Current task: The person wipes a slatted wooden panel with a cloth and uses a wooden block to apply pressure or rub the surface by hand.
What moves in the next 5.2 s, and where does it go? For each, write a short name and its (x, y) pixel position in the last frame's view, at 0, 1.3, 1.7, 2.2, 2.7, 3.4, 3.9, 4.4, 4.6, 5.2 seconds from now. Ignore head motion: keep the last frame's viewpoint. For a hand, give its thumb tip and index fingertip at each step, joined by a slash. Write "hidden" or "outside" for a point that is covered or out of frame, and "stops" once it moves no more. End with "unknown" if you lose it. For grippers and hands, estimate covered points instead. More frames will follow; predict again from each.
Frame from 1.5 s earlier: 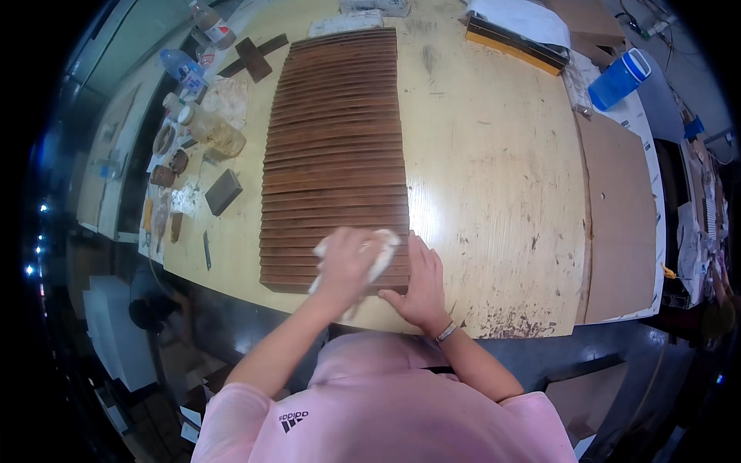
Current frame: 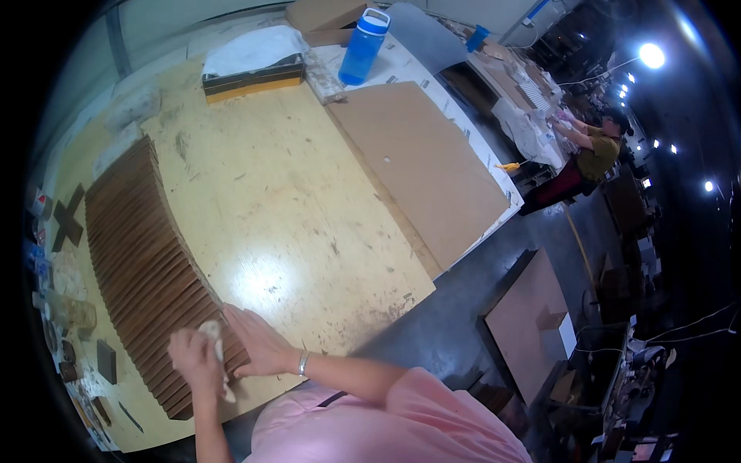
stained white wiping cloth: (214, 351) (180, 356) (209, 357) (197, 366) (177, 390) (187, 354) (136, 370) (141, 392) (151, 402) (150, 401)
slatted brown wooden panel: (141, 272) (141, 272) (141, 272) (141, 272) (141, 272) (141, 272) (141, 272) (148, 290) stops
left hand: (210, 342)/(206, 343) (189, 356)/(186, 351) (236, 355)/(234, 348) (221, 368)/(214, 366) (187, 383)/(184, 384) (224, 322)/(220, 322) (143, 363)/(141, 363) (128, 370)/(127, 368) (144, 369)/(140, 364) (146, 363)/(148, 365)
right hand: (238, 369)/(227, 306) (248, 370)/(232, 303) stops

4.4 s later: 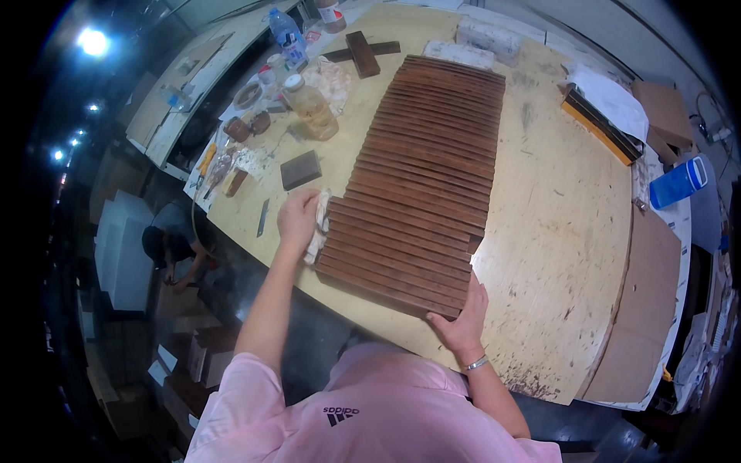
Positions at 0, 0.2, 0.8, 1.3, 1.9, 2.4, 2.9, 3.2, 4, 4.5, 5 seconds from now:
stained white wiping cloth: (317, 227) (314, 241) (315, 241) (318, 230) (292, 243) (292, 243) (292, 243) (292, 243) (301, 221) (315, 228) (426, 269)
grey sanding block: (301, 170) (301, 170) (301, 170) (301, 170) (303, 169) (333, 195) (330, 196) (326, 198) (302, 195) stops
left hand: (316, 198)/(315, 195) (331, 214)/(330, 206) (339, 212)/(338, 216) (327, 201)/(327, 204) (298, 187)/(291, 176) (324, 234)/(315, 203) (324, 223)/(316, 200) (320, 219)/(315, 194) (308, 217)/(313, 198) (324, 246)/(329, 226) (425, 302)/(437, 289)
right hand: (427, 315)/(472, 269) (427, 317)/(472, 269) (428, 316)/(475, 266) (430, 316)/(475, 267) (439, 317)/(477, 272) (443, 326)/(480, 282) (441, 322)/(483, 280) (441, 321)/(480, 280) (444, 321)/(482, 278) (434, 316)/(474, 270) (425, 311)/(474, 266)

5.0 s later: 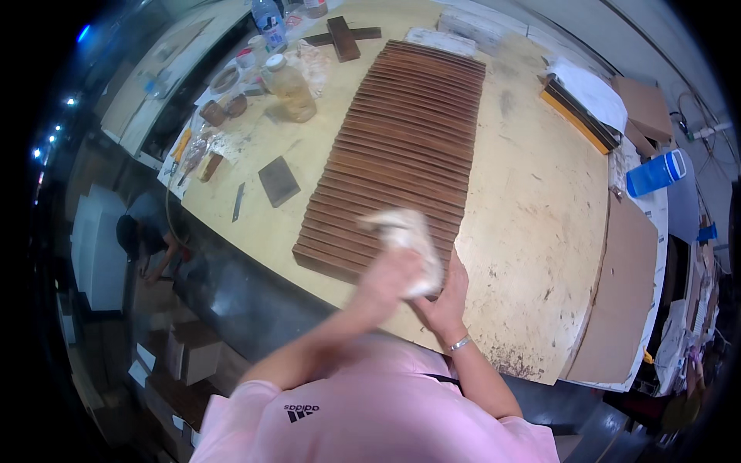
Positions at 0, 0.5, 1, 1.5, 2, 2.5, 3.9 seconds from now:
stained white wiping cloth: (409, 247) (419, 258) (283, 182) (393, 217) (399, 207) (435, 209) (349, 231)
grey sanding block: (278, 182) (278, 182) (265, 139) (258, 122) stops
left hand: (407, 283)/(419, 269) (388, 288)/(404, 280) (279, 174)/(278, 154) (381, 255)/(404, 235) (376, 226)/(396, 213) (419, 228)/(434, 217) (349, 253)/(358, 243)
right hand: (406, 292)/(454, 247) (407, 292)/(453, 247) (415, 293)/(455, 245) (432, 242)/(461, 219) (435, 244)/(460, 221) (433, 244)/(456, 220) (395, 298)/(430, 241)

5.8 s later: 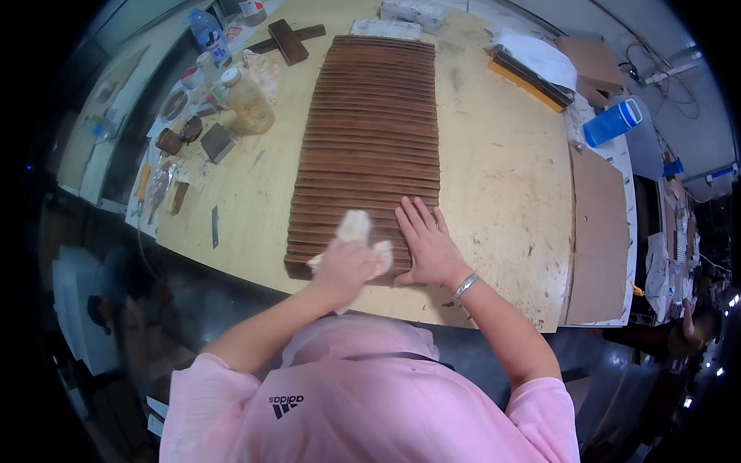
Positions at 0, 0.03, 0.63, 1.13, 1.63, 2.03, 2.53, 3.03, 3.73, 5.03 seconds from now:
stained white wiping cloth: (358, 241) (346, 243) (358, 243) (356, 247) (369, 258) (268, 268) (251, 249) (302, 205) (337, 207) (343, 151)
left hand: (369, 275)/(373, 271) (359, 275)/(363, 270) (367, 275)/(373, 270) (364, 275)/(370, 270) (373, 293)/(380, 287) (270, 272)/(275, 264) (269, 255)/(268, 251) (313, 232)/(311, 217) (327, 219)/(342, 204) (328, 146)/(344, 133)
right hand: (398, 280)/(400, 209) (398, 280)/(400, 208) (395, 280)/(396, 207) (405, 288)/(418, 224) (411, 272)/(415, 220) (400, 276)/(412, 217) (402, 276)/(417, 217) (365, 278)/(377, 209) (370, 249)/(396, 191) (417, 160)/(432, 147)

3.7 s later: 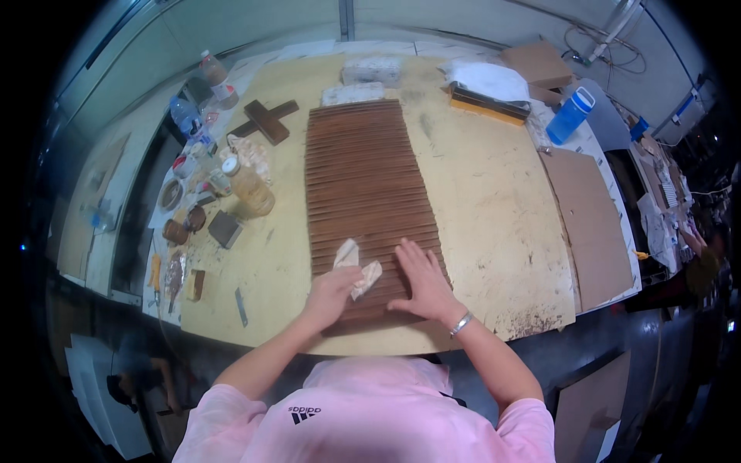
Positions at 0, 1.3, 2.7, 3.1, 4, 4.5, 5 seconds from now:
stained white wiping cloth: (355, 269) (348, 217) (341, 129) (331, 141) (360, 118) (359, 114) (323, 127)
slatted brown wooden panel: (368, 206) (371, 198) (365, 189) (365, 189) (365, 182) (367, 175) (367, 175)
left hand: (349, 281)/(360, 265) (333, 215)/(345, 201) (325, 130)/(327, 117) (311, 137)/(317, 128) (372, 138)/(376, 121) (364, 132)/(374, 125) (331, 143)/(341, 134)
right hand: (393, 299)/(404, 243) (414, 211)/(424, 196) (381, 123)/(387, 104) (382, 124)/(387, 103) (398, 113)/(396, 104) stops

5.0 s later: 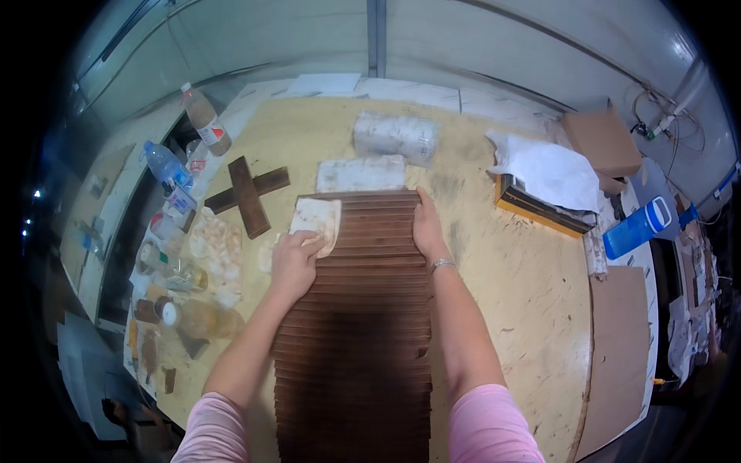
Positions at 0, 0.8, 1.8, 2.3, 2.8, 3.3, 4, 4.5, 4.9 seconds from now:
stained white wiping cloth: (311, 227) (343, 231) (313, 245) (281, 257) (325, 212) (354, 191) (272, 221) (270, 241) (302, 254)
left hand: (320, 252)/(334, 239) (342, 259)/(356, 248) (325, 276)/(338, 254) (287, 276)/(294, 266) (323, 232)/(333, 220) (358, 211)/(369, 194) (264, 219)/(269, 216) (274, 246)/(280, 241) (275, 317)/(271, 297)
right hand: (419, 205)/(419, 189) (424, 203)/(429, 189) (424, 246)/(427, 233) (426, 249)/(429, 233) (422, 249)/(427, 235) (415, 205)/(422, 187) (412, 204)/(418, 186) (417, 204)/(425, 185) (425, 268)/(444, 242)

